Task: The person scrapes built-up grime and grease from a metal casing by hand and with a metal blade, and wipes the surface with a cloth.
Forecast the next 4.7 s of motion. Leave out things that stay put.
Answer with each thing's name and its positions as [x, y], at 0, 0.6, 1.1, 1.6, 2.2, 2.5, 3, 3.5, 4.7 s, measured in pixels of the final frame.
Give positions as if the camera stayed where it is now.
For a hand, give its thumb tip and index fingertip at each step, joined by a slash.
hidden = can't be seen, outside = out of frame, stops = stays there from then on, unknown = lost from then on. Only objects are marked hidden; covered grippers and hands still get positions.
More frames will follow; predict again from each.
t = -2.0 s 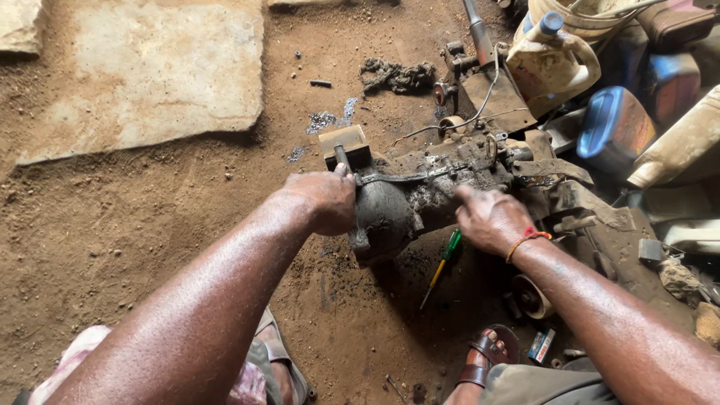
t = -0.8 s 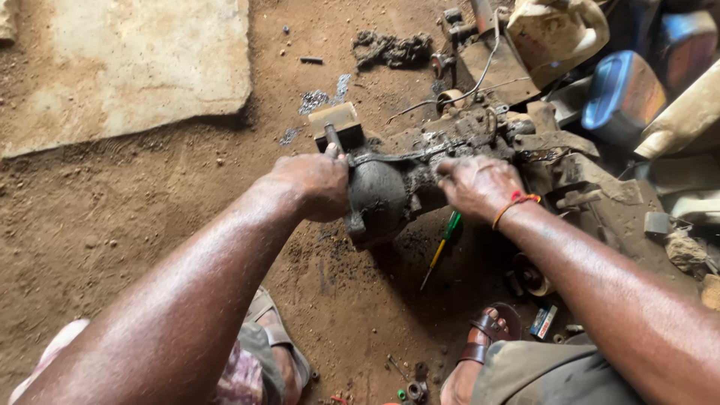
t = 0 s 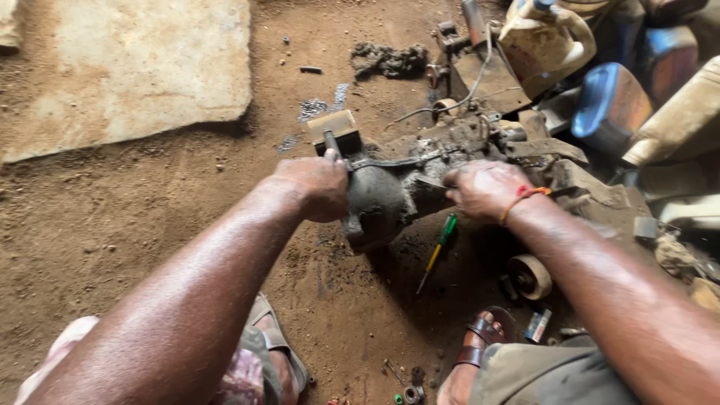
long flat metal blade: [495, 199] [552, 208] [531, 206] [463, 213] [468, 238] [468, 221] [471, 245] stops
left hand: [339, 191]/[339, 171] [337, 190]/[333, 178] [338, 188]/[328, 185] [338, 190]/[327, 193] [341, 184]/[335, 174] [339, 183]/[333, 167] [338, 186]/[333, 180] [336, 190]/[331, 182] [334, 191]/[334, 174]
right hand: [448, 197]/[446, 184] [462, 192]/[458, 188] [452, 202]/[442, 195] [436, 182]/[424, 162] [431, 215]/[420, 189] [432, 175]/[425, 160] [420, 206]/[409, 190] [408, 189]/[400, 172] [432, 190]/[431, 168]

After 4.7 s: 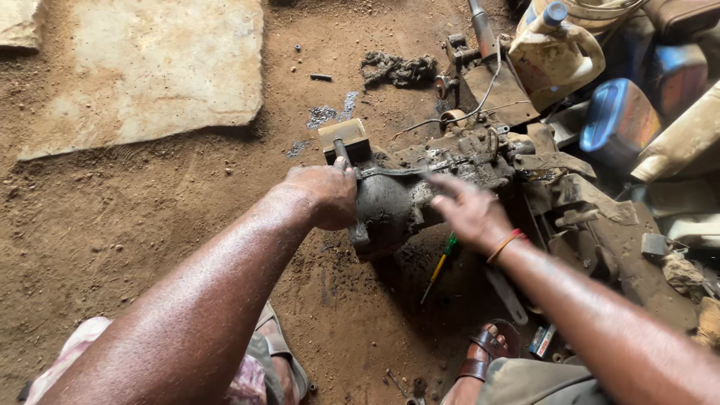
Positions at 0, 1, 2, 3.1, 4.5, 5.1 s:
long flat metal blade: [477, 250] [484, 246] [469, 274] [472, 275] [490, 252] [484, 265]
left hand: [341, 200]/[341, 183] [343, 199]/[332, 201] [347, 192]/[342, 167] [341, 199]/[330, 198] [350, 201]/[343, 179] [346, 198]/[339, 186]
right hand: [437, 200]/[436, 177] [443, 205]/[440, 192] [426, 225]/[421, 203] [423, 218]/[421, 196] [444, 206]/[445, 190] [445, 217]/[447, 196]

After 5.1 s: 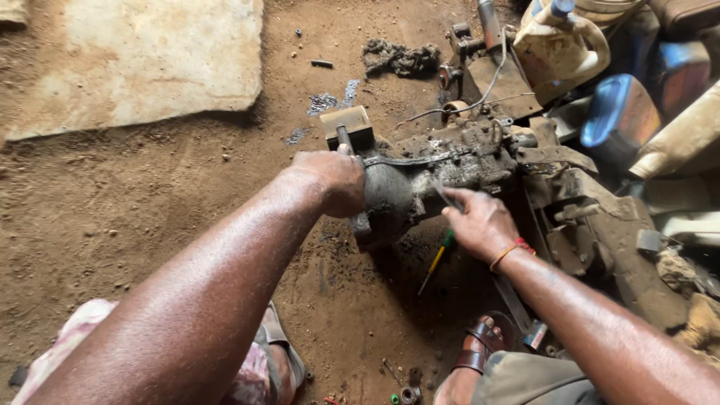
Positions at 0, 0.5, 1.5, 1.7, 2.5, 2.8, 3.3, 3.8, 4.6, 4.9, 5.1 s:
long flat metal blade: [484, 259] [498, 257] [481, 243] [487, 233] [481, 238] [500, 219] [477, 277] [497, 266] [485, 262] [487, 255] [487, 252]
left hand: [349, 188]/[341, 176] [343, 191]/[335, 177] [361, 165]/[373, 138] [342, 178]/[355, 130] [348, 160]/[364, 128] [384, 184]/[406, 138] [365, 188]/[377, 148] [366, 212]/[371, 152] [365, 212]/[371, 153] [369, 204]/[373, 152] [370, 190]/[375, 126]
right hand: [447, 210]/[449, 189] [461, 214]/[458, 195] [454, 206]/[457, 194] [458, 199]/[461, 193] [453, 196]/[427, 176] [463, 196]/[474, 173] [449, 231]/[447, 211] [468, 202]/[473, 184] [453, 209]/[457, 192] [455, 207]/[458, 186] [446, 199]/[446, 176]

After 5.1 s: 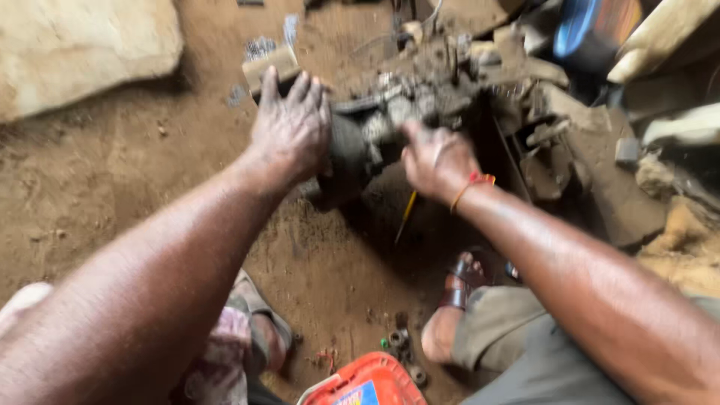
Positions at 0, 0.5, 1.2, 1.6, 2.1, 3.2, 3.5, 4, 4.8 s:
long flat metal blade: [459, 206] [457, 199] [446, 214] [393, 256] [537, 176] [532, 173] [533, 169] [528, 165] [534, 176]
left hand: [328, 157]/[323, 86] [325, 180]/[314, 103] [300, 155]/[314, 117] [299, 143]/[311, 112] [318, 125]/[324, 98] [361, 155]/[352, 98] [364, 183]/[373, 127] [363, 172]/[360, 119] [362, 170]/[357, 117]
right hand: [411, 157]/[409, 132] [420, 154]/[416, 131] [411, 174]/[408, 154] [357, 212]/[358, 190] [489, 153]/[491, 122] [476, 144]/[469, 131] [473, 147]/[465, 132] [468, 142]/[460, 126] [474, 152]/[466, 140]

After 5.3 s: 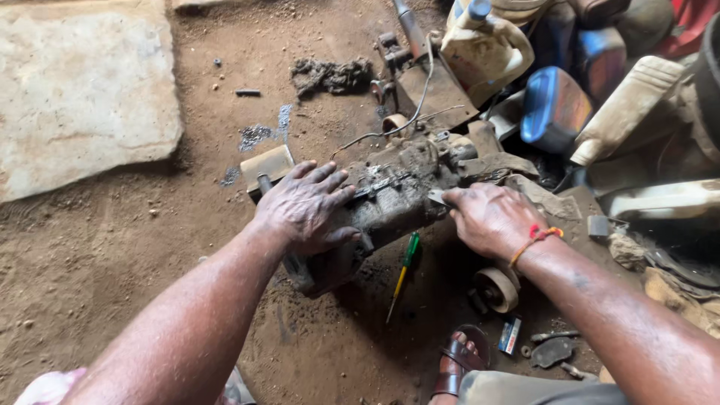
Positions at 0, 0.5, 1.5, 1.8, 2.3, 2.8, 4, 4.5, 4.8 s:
long flat metal blade: [515, 234] [531, 227] [512, 232] [510, 232] [506, 213] [493, 214] [545, 234] [555, 230] [552, 228]
right hand: [456, 213]/[448, 200] [468, 203]/[462, 186] [457, 204]/[450, 188] [453, 203]/[446, 186] [450, 187]/[445, 174] [441, 182]/[437, 168] [474, 208]/[459, 193] [472, 203]/[464, 190] [475, 196]/[463, 182]

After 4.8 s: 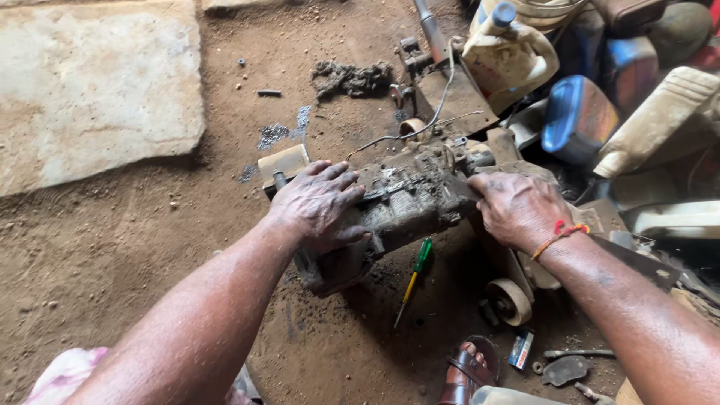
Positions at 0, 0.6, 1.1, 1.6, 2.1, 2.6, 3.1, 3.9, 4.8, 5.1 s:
long flat metal blade: [562, 233] [553, 222] [569, 224] [556, 229] [568, 230] [553, 223] [564, 224] [543, 237] [505, 239] hidden
right hand: [484, 198]/[473, 183] [477, 204]/[455, 191] [483, 204]/[461, 195] [481, 213]/[462, 205] [483, 211]/[462, 206] [478, 202]/[460, 197] [482, 210]/[465, 205] [474, 199]/[459, 194] [464, 200]/[456, 195] [457, 209]/[450, 197]

